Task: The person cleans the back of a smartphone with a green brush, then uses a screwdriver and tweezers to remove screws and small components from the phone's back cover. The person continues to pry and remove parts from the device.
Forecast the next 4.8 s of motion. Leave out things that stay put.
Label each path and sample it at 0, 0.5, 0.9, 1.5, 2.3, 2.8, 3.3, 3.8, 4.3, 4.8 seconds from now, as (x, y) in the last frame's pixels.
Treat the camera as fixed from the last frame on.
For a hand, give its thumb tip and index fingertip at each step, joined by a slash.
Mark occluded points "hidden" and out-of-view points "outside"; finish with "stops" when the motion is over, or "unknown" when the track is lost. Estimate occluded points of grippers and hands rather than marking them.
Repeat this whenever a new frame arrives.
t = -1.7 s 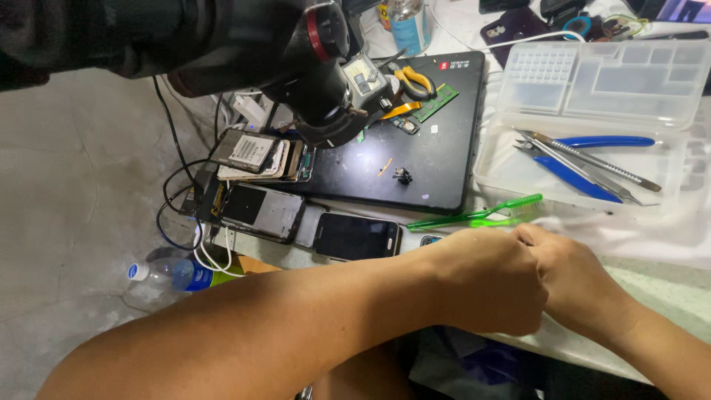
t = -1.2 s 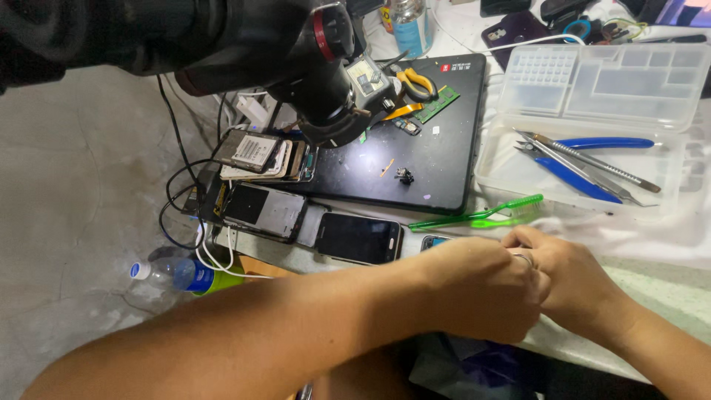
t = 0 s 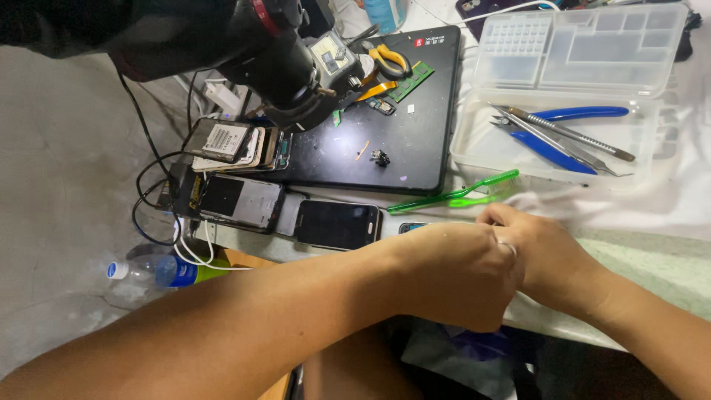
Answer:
silver screwdriver with red cap: hidden hidden hidden hidden hidden hidden hidden (465, 249) (431, 248) (405, 264)
left hand: (469, 283)/(471, 268) (489, 270)/(488, 251) (482, 277)/(470, 274) (482, 282)/(472, 276) (477, 272)/(467, 270) (483, 258)/(482, 241) (479, 268)/(501, 245) (492, 262)/(492, 240) (439, 251)/(424, 240) (439, 263)/(416, 258)
right hand: (483, 265)/(480, 236) (478, 251)/(483, 227) (482, 252)/(481, 229) (481, 255)/(484, 232) (481, 261)/(481, 242) (490, 259)/(478, 228) (482, 256)/(485, 236) (479, 264)/(473, 244) (482, 264)/(477, 253) (418, 185)/(413, 181)

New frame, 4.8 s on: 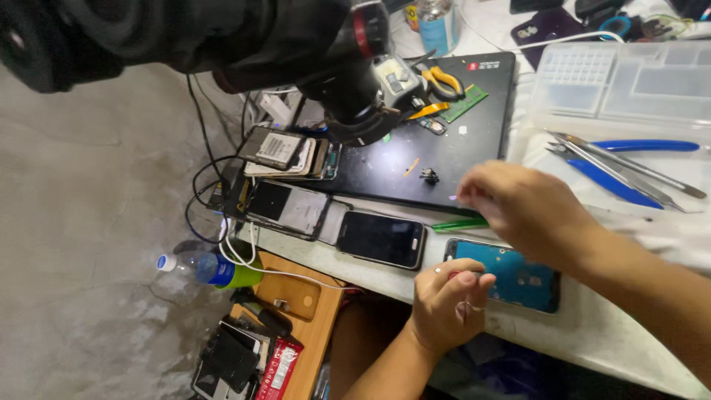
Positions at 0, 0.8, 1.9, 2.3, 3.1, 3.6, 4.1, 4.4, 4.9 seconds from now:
silver screwdriver with red cap: (458, 277) (420, 251) (438, 255) (436, 256) (422, 272) (409, 266) (449, 278) (446, 274) (451, 276)
left hand: (491, 279)/(472, 271) (436, 255)/(385, 239) (455, 254)/(433, 255) (455, 252)/(431, 250) (438, 261)/(415, 262) (424, 256)/(389, 249) (471, 280)/(437, 265) (466, 272)/(432, 262) (468, 274)/(438, 265)
right hand: (472, 201)/(465, 196) (580, 253)/(583, 246) (538, 319)/(536, 250) (534, 319)/(531, 253) (541, 319)/(534, 250) (538, 318)/(534, 249) (538, 313)/(539, 244) (542, 320)/(539, 237) (547, 314)/(541, 244)

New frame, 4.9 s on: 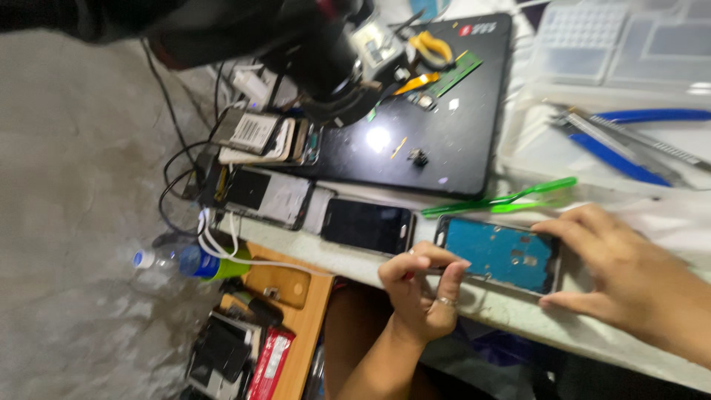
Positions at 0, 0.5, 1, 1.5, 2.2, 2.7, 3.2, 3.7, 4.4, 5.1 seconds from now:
opened smartphone with teal inner panel and silver back: (498, 256) (486, 249) (487, 249) (488, 249) (482, 252) (482, 252) (479, 249) (498, 228) (500, 224) (493, 226)
silver screwdriver with red cap: (439, 270) (471, 271) (470, 266) (465, 261) (444, 264) (420, 256) (408, 253) (401, 250) (445, 246) (443, 238)
left hand: (458, 266)/(424, 259) (496, 274)/(458, 255) (491, 270)/(450, 261) (491, 264)/(452, 253) (462, 263)/(420, 250) (422, 259)/(389, 252) (399, 258)/(372, 251) (383, 256)/(363, 247) (448, 252)/(422, 260) (435, 250)/(412, 258)
right hand: (545, 302)/(538, 226) (534, 296)/(530, 221) (530, 294)/(526, 218) (533, 302)/(526, 222) (531, 386)/(522, 347) (533, 309)/(526, 250) (542, 283)/(524, 250) (565, 232)/(543, 224) (571, 215)/(542, 221) (566, 213)/(544, 215)

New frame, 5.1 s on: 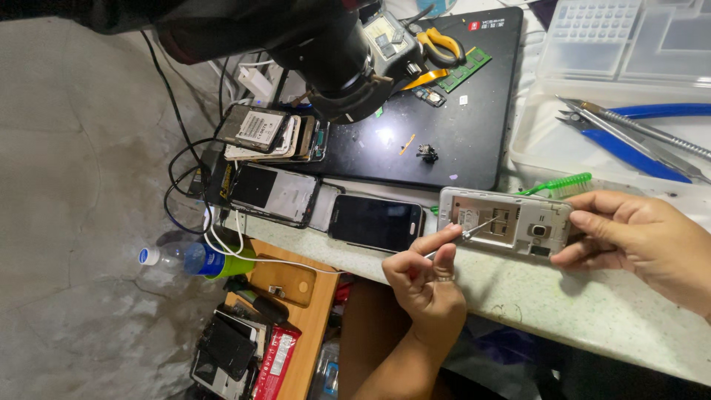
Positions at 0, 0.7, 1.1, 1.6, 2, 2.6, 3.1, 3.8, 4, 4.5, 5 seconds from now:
opened smartphone with teal inner panel and silver back: (507, 226) (506, 235) (506, 244) (510, 246) (508, 248) (507, 253) (516, 254) (526, 261) stops
silver screwdriver with red cap: (458, 238) (412, 244) (403, 247) (400, 250) (405, 252) (436, 258) (444, 248) (613, 119) (603, 120) (577, 124) (577, 124)
left hand: (449, 250)/(426, 258) (409, 247)/(388, 251) (403, 250)/(382, 253) (401, 253)/(381, 254) (407, 253)/(385, 253) (444, 255)/(415, 243) (467, 246)/(444, 241) (636, 125)/(620, 97) (633, 131)/(652, 114) (680, 137)/(669, 143) (669, 132)/(658, 139)
right hand: (582, 214)/(558, 215) (571, 222)/(558, 227) (560, 233)/(552, 222) (563, 235)/(553, 223) (568, 236)/(554, 222) (564, 235)/(550, 226) (556, 244)/(554, 235) (545, 242)/(555, 246) (542, 239)/(554, 254) stops

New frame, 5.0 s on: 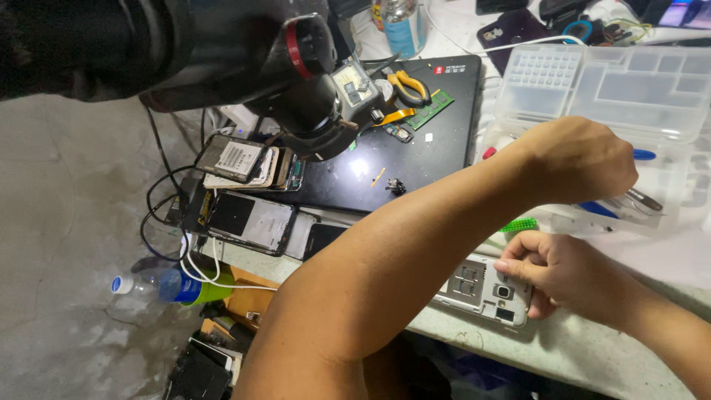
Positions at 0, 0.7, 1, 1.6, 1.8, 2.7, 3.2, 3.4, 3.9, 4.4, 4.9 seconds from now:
opened smartphone with teal inner panel and silver back: (475, 286) (475, 285) (473, 287) (473, 279) (475, 292) (413, 298) (456, 296) (478, 284) (497, 283) (501, 285) (502, 285)
thin metal pry tool: hidden hidden hidden (423, 295) (433, 337) (359, 353) (371, 325) (389, 300) (392, 311) (421, 314) (445, 309)
green toothbrush: (515, 227) (515, 227) (515, 227) (515, 227) (515, 227) (503, 233) (541, 177) stops
left hand: (600, 170)/(592, 176) (607, 171)/(598, 176) (633, 172)/(642, 159) (453, 302)/(443, 272) (461, 342)/(450, 323) (396, 329)/(371, 331) (408, 312)/(388, 304) (415, 297)/(404, 280) (414, 292)/(411, 277) (434, 298)/(436, 287) (451, 301)/(456, 280)
right hand: (493, 262)/(508, 275) (493, 262)/(506, 278) (493, 265)/(505, 279) (505, 267)/(509, 273) (505, 278)/(512, 280) (553, 271)/(534, 253) (510, 311)/(496, 289) (501, 288)/(492, 273) (497, 279)/(489, 253) stops

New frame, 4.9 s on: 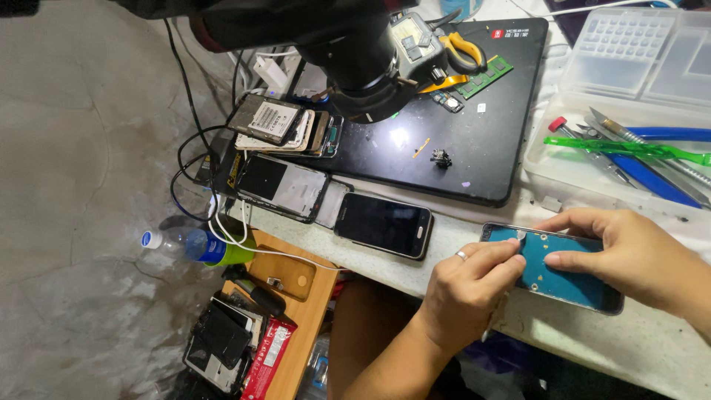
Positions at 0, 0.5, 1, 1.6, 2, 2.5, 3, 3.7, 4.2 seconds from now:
opened smartphone with teal inner panel and silver back: (552, 268) (554, 272) (555, 272) (554, 273) (555, 269) (551, 273) (539, 243) (547, 242) (551, 243)
thin metal pry tool: (502, 287) (487, 275) (505, 284) (523, 290) (464, 249) (453, 251) (439, 255) (477, 274) (462, 261)
left hand: (509, 279)/(519, 257) (513, 257)/(517, 248) (516, 269)/(528, 255) (532, 268)/(534, 257) (505, 237)/(502, 226) (487, 241)/(478, 231) (473, 239)/(467, 231) (501, 250)/(481, 252) (494, 245)/(481, 242)
right hand: (547, 260)/(543, 236) (551, 267)/(541, 240) (551, 268)/(544, 223) (553, 274)/(544, 221) (549, 264)/(553, 236) (557, 267)/(553, 240) (529, 264)/(526, 231) (540, 252)/(531, 232) (538, 259)/(536, 232)

